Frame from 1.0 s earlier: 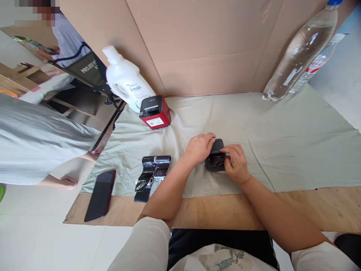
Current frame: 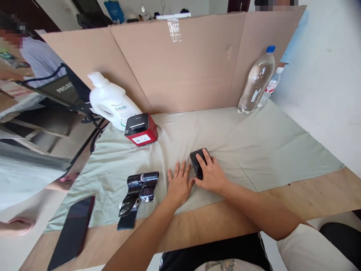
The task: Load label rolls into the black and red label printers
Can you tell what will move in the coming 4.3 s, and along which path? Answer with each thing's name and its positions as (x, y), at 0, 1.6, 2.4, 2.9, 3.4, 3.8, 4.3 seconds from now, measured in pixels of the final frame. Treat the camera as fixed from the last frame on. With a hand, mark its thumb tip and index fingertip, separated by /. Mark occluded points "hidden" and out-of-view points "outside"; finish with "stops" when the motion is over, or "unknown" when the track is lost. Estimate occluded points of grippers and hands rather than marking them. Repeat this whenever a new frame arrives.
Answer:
black label printer: (200, 162) (247, 123) stops
red label printer: (141, 129) (156, 131) (202, 155) (197, 157) stops
left hand: (191, 176)/(189, 163) (146, 133)/(148, 129) (186, 153)/(182, 145) (188, 164)/(184, 144) (190, 164)/(179, 142) (190, 153)/(191, 147) (200, 157)/(201, 154)
right hand: (196, 177)/(197, 154) (164, 147)/(167, 128) (215, 153)/(214, 143) (206, 162)/(209, 145) (207, 162)/(212, 146) (212, 163)/(208, 153) (210, 163)/(207, 154)

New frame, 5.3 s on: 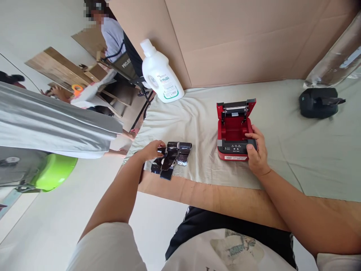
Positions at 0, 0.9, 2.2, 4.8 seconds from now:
red label printer: (235, 135) (235, 134) (235, 136) (178, 100)
glossy black label roll: (184, 150) (236, 139) hidden hidden
left hand: (164, 154)/(165, 147) (233, 140)/(235, 133) (229, 147)/(231, 134) (181, 94)/(176, 89)
right hand: (248, 145)/(246, 136) (247, 145)/(247, 134) (241, 148)/(241, 142) (230, 150)/(228, 142)

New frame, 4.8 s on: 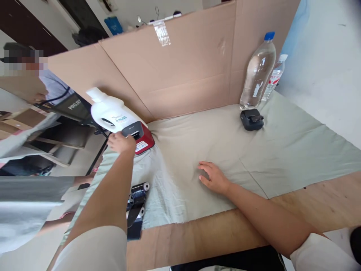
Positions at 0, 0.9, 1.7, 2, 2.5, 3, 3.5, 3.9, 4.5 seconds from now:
black label printer: (252, 120) (248, 116) (200, 171) (202, 171) (203, 176) (203, 177) (203, 177) (200, 175) (203, 174)
left hand: (140, 132)/(134, 128) (210, 180)/(208, 167) (193, 172)/(195, 163) (196, 173)/(196, 163) (195, 173)/(194, 164) (196, 176)/(196, 160) (196, 174)/(194, 162) (194, 172)/(196, 164) (207, 168)/(205, 167)
right hand: (200, 176)/(197, 168) (241, 124)/(252, 111) (198, 184)/(202, 167) (207, 169)/(210, 155) (208, 175)/(211, 158) (207, 176)/(211, 157) (210, 171)/(212, 157) (211, 166)/(208, 160) (213, 166)/(208, 156)

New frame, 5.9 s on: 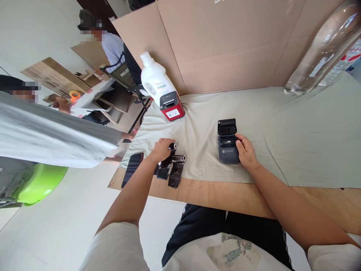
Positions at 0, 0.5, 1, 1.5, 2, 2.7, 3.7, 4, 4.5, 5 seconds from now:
wide black label roll: (170, 148) (219, 156) (232, 144) (232, 144) (231, 144) (235, 145) (187, 165) (187, 187) stops
white roll with dark tail: (164, 166) (164, 166) (164, 166) (164, 166) (164, 166) (164, 166) (164, 166) (165, 162) (180, 160) (232, 140)
left hand: (171, 150)/(176, 144) (218, 154)/(223, 145) (230, 143)/(233, 137) (228, 141)/(230, 137) (220, 141)/(227, 137) (231, 143)/(233, 137) (192, 163)/(193, 157) (178, 159)/(180, 153) (179, 164)/(184, 160) (231, 145)/(233, 138)
right hand: (237, 141)/(234, 135) (233, 142)/(233, 135) (242, 138)/(236, 135) (241, 138)/(235, 136) (237, 139)/(235, 135) (246, 136)/(236, 136) (244, 137)/(236, 136) (243, 137)/(236, 136) (239, 138)/(235, 136) (240, 138)/(236, 135)

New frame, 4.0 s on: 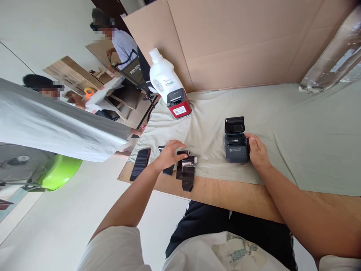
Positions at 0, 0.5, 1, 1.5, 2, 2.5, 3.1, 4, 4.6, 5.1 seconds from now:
black label printer: (236, 143) (236, 142) (236, 142) (235, 142) (236, 142) (236, 144) (238, 145) (233, 144) (250, 136) (334, 107)
wide black label roll: (189, 165) (189, 165) (189, 165) (189, 165) (189, 165) (189, 165) (189, 165) (172, 165) (171, 166) (155, 140)
white roll with dark tail: (171, 158) (188, 157) (242, 138) (242, 139) (244, 141) hidden hidden hidden hidden hidden
left hand: (184, 155)/(186, 150) (185, 161)/(190, 156) (238, 143)/(241, 137) (238, 143)/(241, 140) (239, 138)/(239, 136) (230, 131)/(232, 127) (234, 148)/(238, 139) (198, 157)/(196, 149) (176, 164)/(174, 157) (162, 139)/(156, 138)
right hand: (252, 136)/(244, 135) (248, 137)/(243, 134) (249, 137)/(244, 134) (243, 143)/(244, 133) (242, 146)/(241, 136) (238, 147)/(241, 153) (239, 149)/(238, 141) (226, 155)/(235, 136) (247, 146)/(254, 127) (311, 108)/(343, 99)

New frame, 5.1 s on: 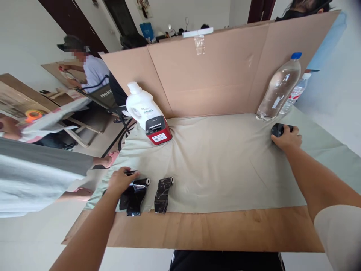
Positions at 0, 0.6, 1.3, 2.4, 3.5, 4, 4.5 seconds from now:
red label printer: (158, 130) (158, 131) (178, 133) (219, 155) stops
wide black label roll: (130, 176) hidden hidden (137, 179) (137, 179) hidden hidden
glossy black label roll: hidden hidden hidden hidden (221, 154) (166, 159) (151, 174)
left hand: (139, 172)/(130, 172) (147, 124)/(149, 129) (169, 138)/(167, 131) (209, 161)/(208, 139) (220, 156)/(220, 152) (171, 160)/(171, 153) (142, 184)/(147, 174)
right hand: (268, 133)/(284, 126) (192, 135)/(194, 125) (185, 149)/(189, 133) (226, 160)/(232, 142) (237, 157)/(232, 146) stops

